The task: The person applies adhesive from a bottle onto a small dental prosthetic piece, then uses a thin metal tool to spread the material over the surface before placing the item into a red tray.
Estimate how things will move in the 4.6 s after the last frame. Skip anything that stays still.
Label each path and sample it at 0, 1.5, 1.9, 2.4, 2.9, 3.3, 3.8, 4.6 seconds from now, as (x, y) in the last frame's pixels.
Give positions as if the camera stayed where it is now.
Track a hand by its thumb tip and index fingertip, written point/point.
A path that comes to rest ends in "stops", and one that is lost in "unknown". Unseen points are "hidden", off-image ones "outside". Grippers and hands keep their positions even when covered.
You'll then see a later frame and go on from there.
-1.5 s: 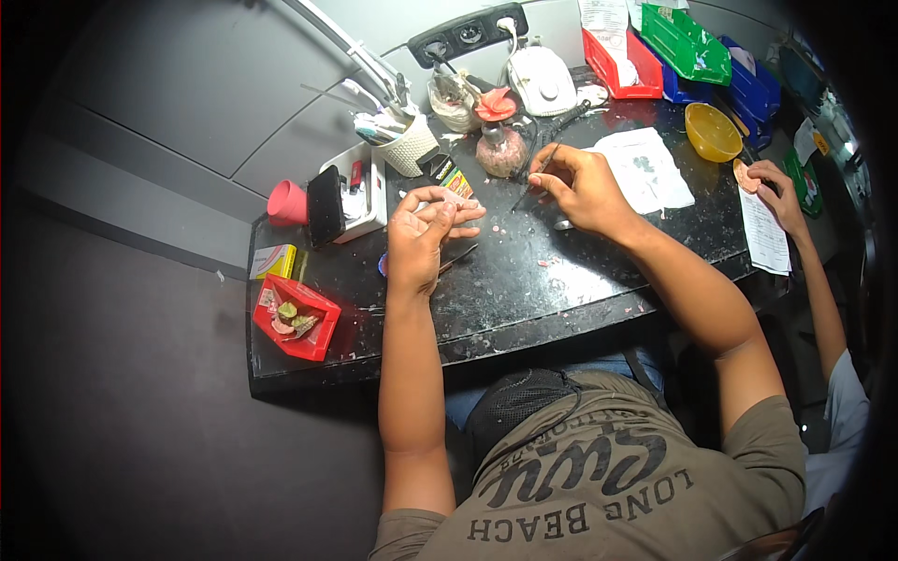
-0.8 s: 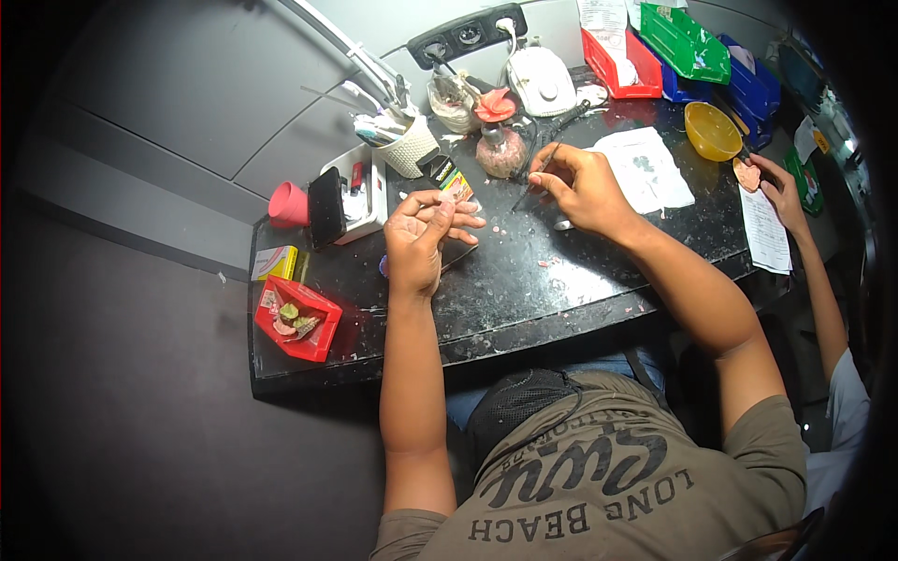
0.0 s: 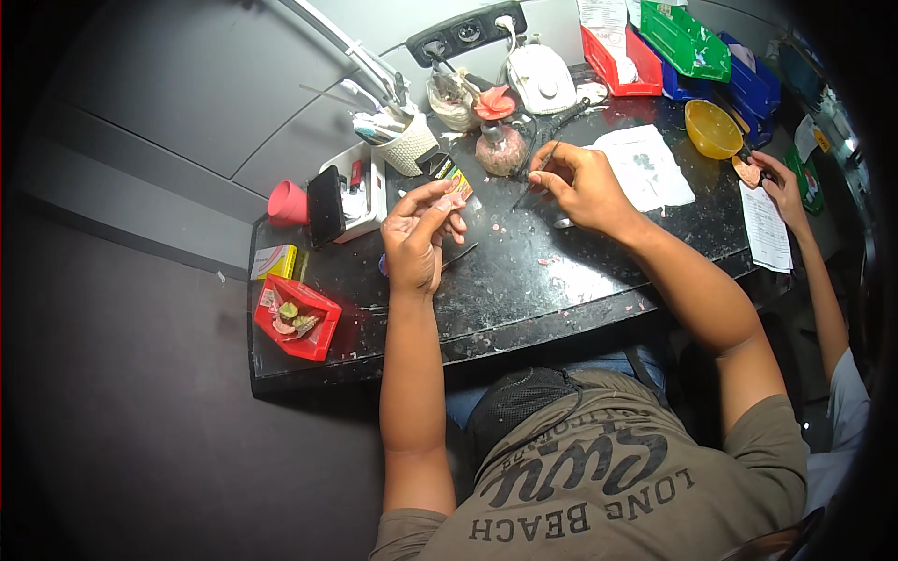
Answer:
small pink dental prosthetic piece: (450, 202) (477, 200) (475, 198) (477, 197) (462, 195) (468, 200) (474, 200) (475, 198)
left hand: (441, 198)/(449, 185) (476, 203)/(474, 191) (473, 201)/(472, 190) (472, 200)/(472, 188) (459, 194)/(460, 185) (462, 197)/(464, 187) (469, 200)/(471, 188) (470, 201)/(472, 188)

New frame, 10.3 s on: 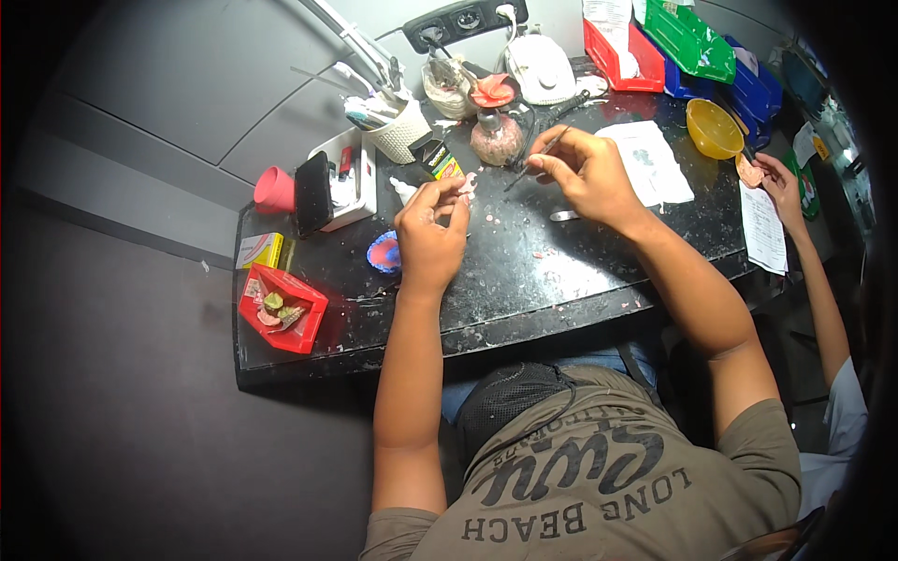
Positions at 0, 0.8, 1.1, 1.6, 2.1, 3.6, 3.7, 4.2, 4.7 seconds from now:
small pink dental prosthetic piece: (467, 184) (478, 187) (478, 186) (467, 187) (467, 187) (475, 187) (475, 187) (435, 188) (399, 204)
thin metal dental tool: (535, 160) (531, 165) (531, 164) (539, 154) (530, 170) (533, 164) (533, 164) (563, 135) (560, 138)
left hand: (462, 196)/(459, 176) (467, 195)/(471, 181) (467, 195)/(471, 182) (459, 193)/(461, 180) (458, 192)/(458, 179) (467, 193)/(466, 179) (466, 193)/(465, 178) (429, 197)/(428, 172) (400, 216)/(398, 186)
right hand: (538, 155)/(537, 154) (535, 164)/(524, 163) (535, 164)/(524, 162) (542, 153)/(536, 151) (532, 166)/(532, 162) (536, 164)/(526, 163) (536, 163)/(527, 162) (566, 130)/(558, 122) (564, 133)/(556, 127)

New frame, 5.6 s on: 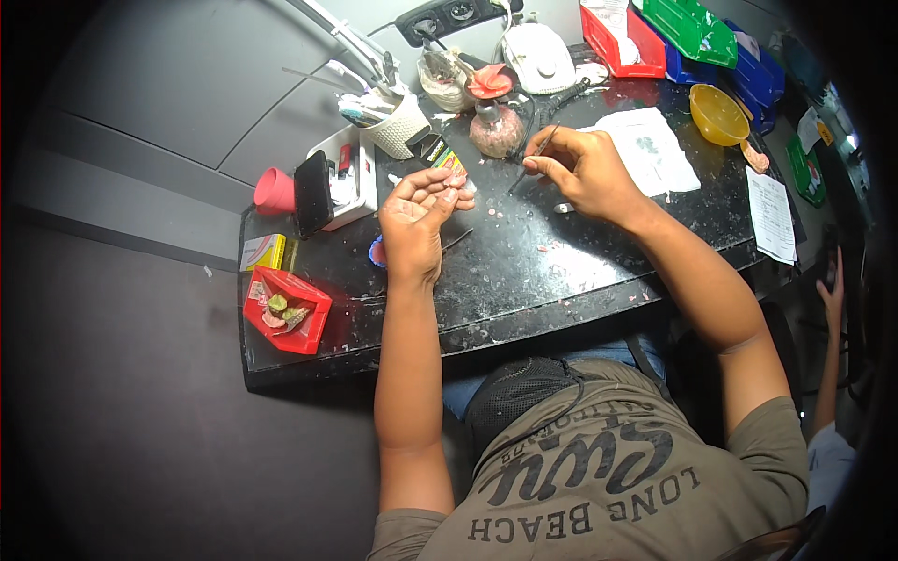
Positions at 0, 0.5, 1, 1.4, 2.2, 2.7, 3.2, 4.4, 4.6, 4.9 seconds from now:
thin metal dental tool: (532, 160) (554, 149) (542, 162) (540, 161) (557, 128) (531, 163) (531, 164) (551, 138) (555, 137) (545, 147)
right hand: (533, 158)/(533, 155) (555, 145)/(549, 134) (542, 165)/(534, 153) (542, 163)/(534, 153) (558, 126)/(552, 122) (532, 159)/(534, 155) (531, 160)/(533, 156) (542, 141)/(539, 137) (548, 137)/(543, 132) (545, 146)/(538, 139)

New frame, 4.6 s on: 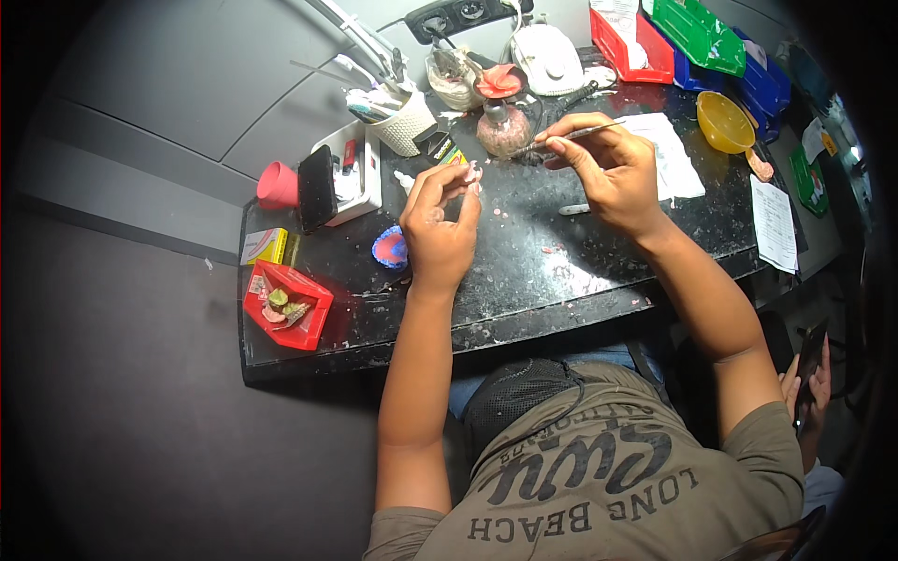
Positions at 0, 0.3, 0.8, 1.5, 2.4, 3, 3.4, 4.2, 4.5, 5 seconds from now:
thin metal dental tool: (564, 139) (554, 148) (566, 146) (562, 149) (541, 162) (572, 132) (558, 143) (550, 150) (537, 162) (557, 142)
right hand: (558, 138)/(553, 134) (555, 147)/(548, 140) (566, 144)/(562, 138) (559, 148)/(555, 142) (539, 159)/(539, 155) (568, 129)/(560, 125) (559, 139)/(551, 135) (550, 142)/(550, 142) (540, 159)/(539, 158) (552, 138)/(545, 136)

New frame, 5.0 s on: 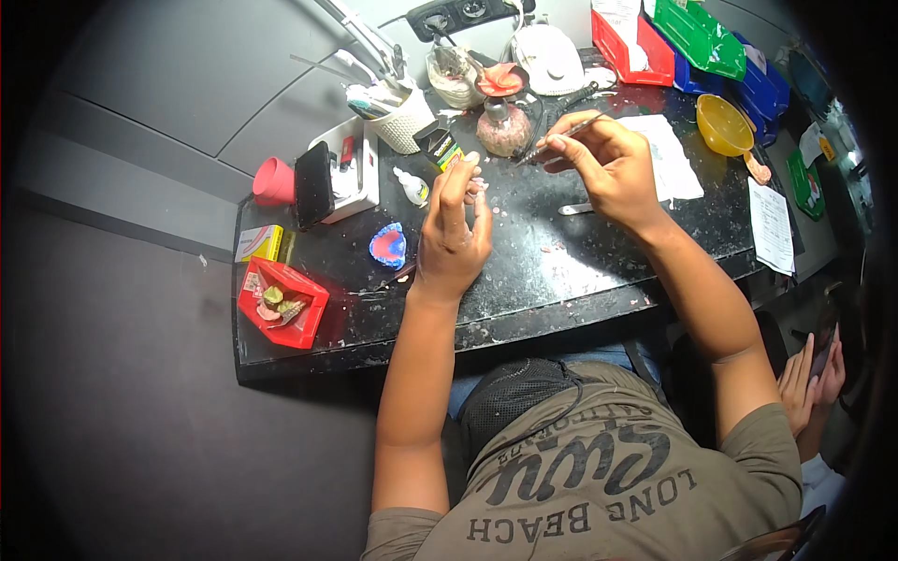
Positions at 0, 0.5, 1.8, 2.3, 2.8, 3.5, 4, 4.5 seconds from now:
thin metal dental tool: (558, 140) (543, 160) (538, 163) (543, 162) (542, 162) (541, 161) (538, 163) (579, 138)
left hand: (481, 189)/(467, 156) (486, 194)/(475, 161) (472, 189)/(431, 148) (482, 194)/(441, 147) (485, 194)/(446, 148) (481, 192)/(443, 147) (478, 193)/(437, 150) (482, 197)/(428, 145)
right hand: (553, 137)/(547, 134) (544, 155)/(541, 150) stops

